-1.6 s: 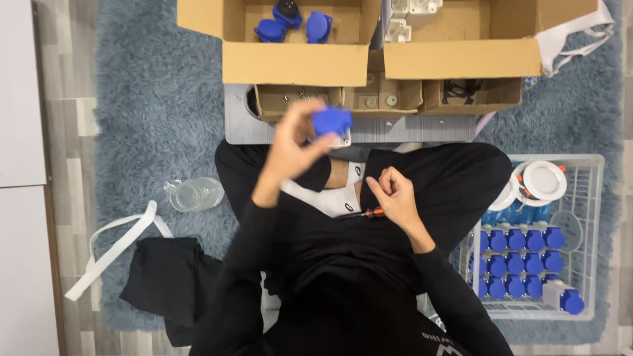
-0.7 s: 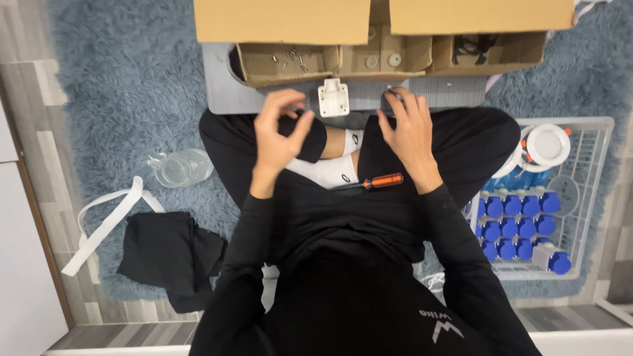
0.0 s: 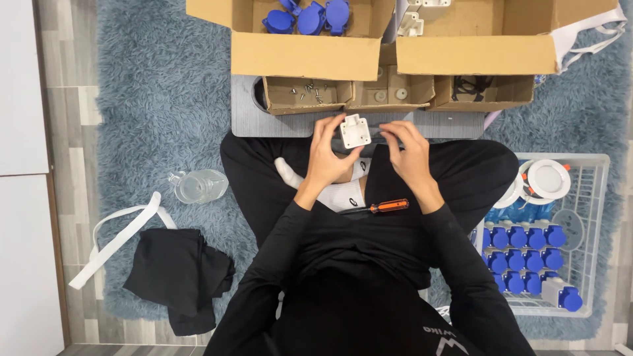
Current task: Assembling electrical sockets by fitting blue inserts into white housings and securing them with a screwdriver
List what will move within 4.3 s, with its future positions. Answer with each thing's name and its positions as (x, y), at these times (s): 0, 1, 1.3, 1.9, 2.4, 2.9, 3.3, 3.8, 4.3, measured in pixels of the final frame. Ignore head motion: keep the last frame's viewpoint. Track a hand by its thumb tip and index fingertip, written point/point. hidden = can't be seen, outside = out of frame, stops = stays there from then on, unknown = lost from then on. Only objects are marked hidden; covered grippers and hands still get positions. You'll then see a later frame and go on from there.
left hand: (362, 148)/(344, 114) (372, 150)/(359, 118) stops
right hand: (383, 130)/(379, 127) (370, 128)/(368, 122) (366, 129)/(363, 128) (364, 133)/(362, 130) (362, 131)/(360, 129) stops

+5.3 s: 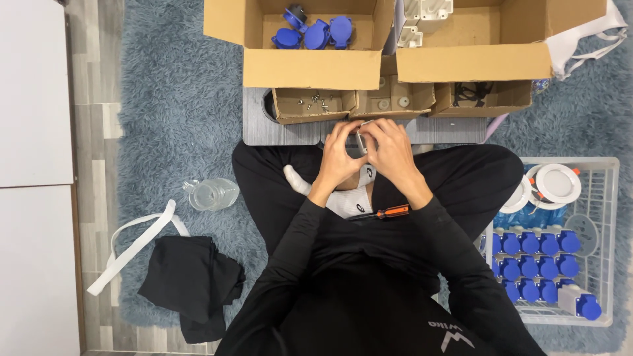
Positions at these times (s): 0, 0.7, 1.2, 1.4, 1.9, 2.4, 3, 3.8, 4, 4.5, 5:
right hand: (365, 134)/(360, 133) (365, 134)/(361, 133) (372, 134)/(370, 131) (369, 132)/(367, 126) (375, 129)/(375, 123) (386, 134)/(385, 130) (365, 127)/(363, 125) stops

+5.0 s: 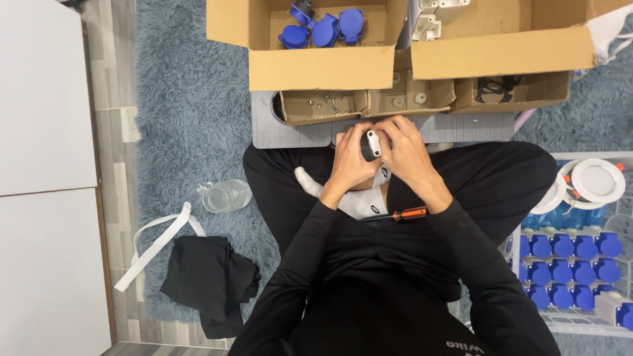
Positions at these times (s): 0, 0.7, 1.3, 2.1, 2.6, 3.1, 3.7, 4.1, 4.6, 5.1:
white square socket housing: (373, 144) (372, 144) (372, 144) (382, 140) (382, 139) (382, 140) (381, 141) (381, 141) (366, 154) (362, 160)
left hand: (384, 160)/(374, 128) (383, 160)/(374, 127) (383, 159)/(375, 127) (384, 156)/(375, 129) (384, 157)/(375, 129) (383, 157)/(374, 129) (383, 158)/(375, 129) (383, 158)/(374, 130) (376, 166)/(363, 130) (363, 157)/(365, 141)
right hand: (379, 131)/(375, 130) (379, 131)/(374, 130) (379, 133)/(374, 133) (396, 147)/(390, 146) (396, 147)/(390, 147) (394, 146)/(388, 147) (393, 149)/(388, 149) (394, 147)/(388, 148) (410, 137)/(407, 134) (407, 137)/(404, 132)

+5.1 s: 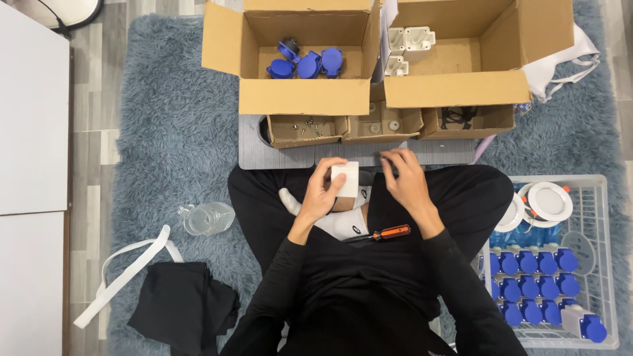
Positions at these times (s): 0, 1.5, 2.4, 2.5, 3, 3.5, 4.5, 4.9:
white square socket housing: (344, 179) (355, 178) stops
left hand: (345, 176)/(347, 161) (353, 187)/(350, 161) (354, 185)/(350, 158) (351, 179)/(351, 159) (350, 183)/(349, 161) (352, 184)/(350, 158) (352, 188)/(350, 164) (348, 182)/(347, 161)
right hand: (383, 158)/(381, 154) (363, 188)/(362, 158) (363, 188)/(363, 157) (362, 192)/(363, 158) (362, 184)/(360, 161) (361, 189)/(364, 155) (364, 185)/(363, 159) (360, 191)/(361, 159)

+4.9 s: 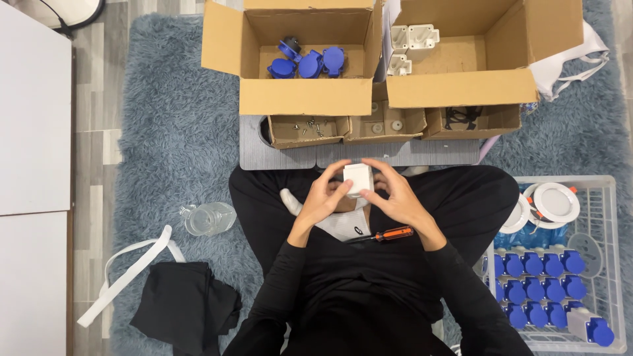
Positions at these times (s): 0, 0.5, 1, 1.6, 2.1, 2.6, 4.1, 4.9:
white square socket housing: (357, 180) (354, 184) (357, 181) (355, 183) (354, 182) (359, 177) (419, 61) (419, 61)
left hand: (349, 182)/(349, 161) (348, 181)/(353, 169) (350, 184)/(349, 162) (347, 178)/(354, 166) (346, 182)/(348, 165) (350, 183)/(347, 159) (358, 197)/(356, 189) (357, 200)/(354, 192)
right hand: (362, 192)/(362, 159) (359, 198)/(356, 168) (362, 195)/(364, 161) (358, 200)/(357, 163) (360, 195)/(358, 164) (363, 195)/(361, 160) (462, 61)/(485, 40) (568, 302)/(603, 310)

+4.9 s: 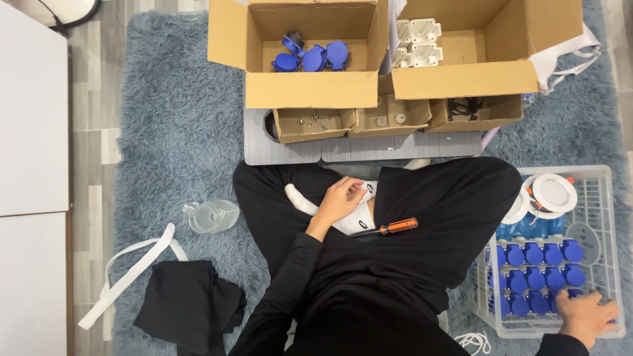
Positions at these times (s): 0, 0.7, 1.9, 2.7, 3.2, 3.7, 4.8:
assembled white socket with blue cap: (593, 312) (602, 242) (368, 146) (365, 145) (361, 148) stops
left hand: (364, 193)/(361, 185) (364, 189)/(362, 182) (368, 161)/(362, 139) (361, 150)/(361, 141) (367, 152)/(358, 138) (359, 153)/(355, 145) (356, 155)/(360, 144)
right hand: (566, 289)/(598, 295) (591, 247)/(622, 237) (383, 163)/(394, 145) (372, 159)/(380, 136) (358, 166)/(363, 140) stops

